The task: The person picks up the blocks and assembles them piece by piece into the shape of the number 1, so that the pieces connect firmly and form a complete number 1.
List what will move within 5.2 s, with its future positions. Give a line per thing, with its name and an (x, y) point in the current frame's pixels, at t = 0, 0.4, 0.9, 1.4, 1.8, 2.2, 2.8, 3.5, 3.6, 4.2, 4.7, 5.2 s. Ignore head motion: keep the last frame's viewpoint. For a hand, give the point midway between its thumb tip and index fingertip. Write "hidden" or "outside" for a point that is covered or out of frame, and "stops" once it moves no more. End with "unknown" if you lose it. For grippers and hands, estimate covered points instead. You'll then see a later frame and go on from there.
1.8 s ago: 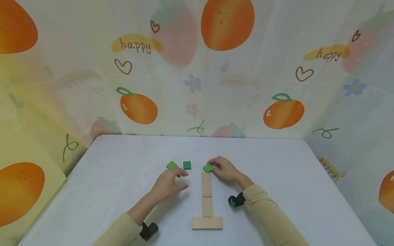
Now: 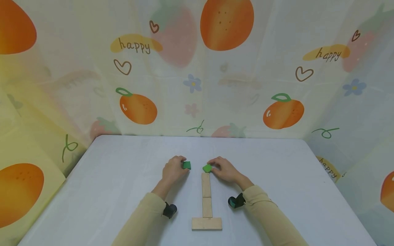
dark green cube: (187, 165) (187, 165) (187, 165) (189, 166) (195, 167) (198, 168) stops
left hand: (183, 165) (183, 165) (183, 165) (185, 166) (191, 168) (195, 169) (196, 170) (194, 170) (194, 171) (194, 171) (195, 171) (191, 169)

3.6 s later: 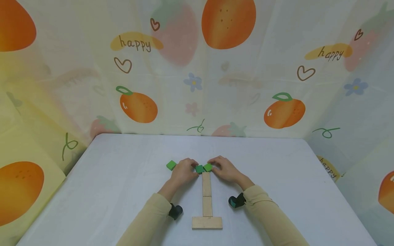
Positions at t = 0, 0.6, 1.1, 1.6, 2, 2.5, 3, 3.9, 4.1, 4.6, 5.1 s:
left hand: (195, 170) (195, 170) (195, 170) (192, 168) (186, 162) (175, 158) (169, 160) (168, 165) (168, 165) (168, 165) (172, 165)

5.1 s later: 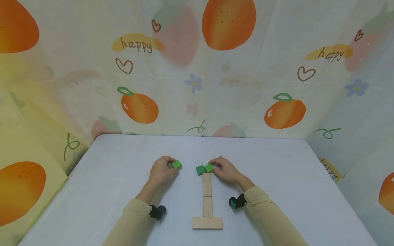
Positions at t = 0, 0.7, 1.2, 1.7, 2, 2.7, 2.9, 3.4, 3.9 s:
light green cube: (177, 165) (185, 169) (191, 173) stops
left hand: (173, 165) (181, 170) (188, 173) stops

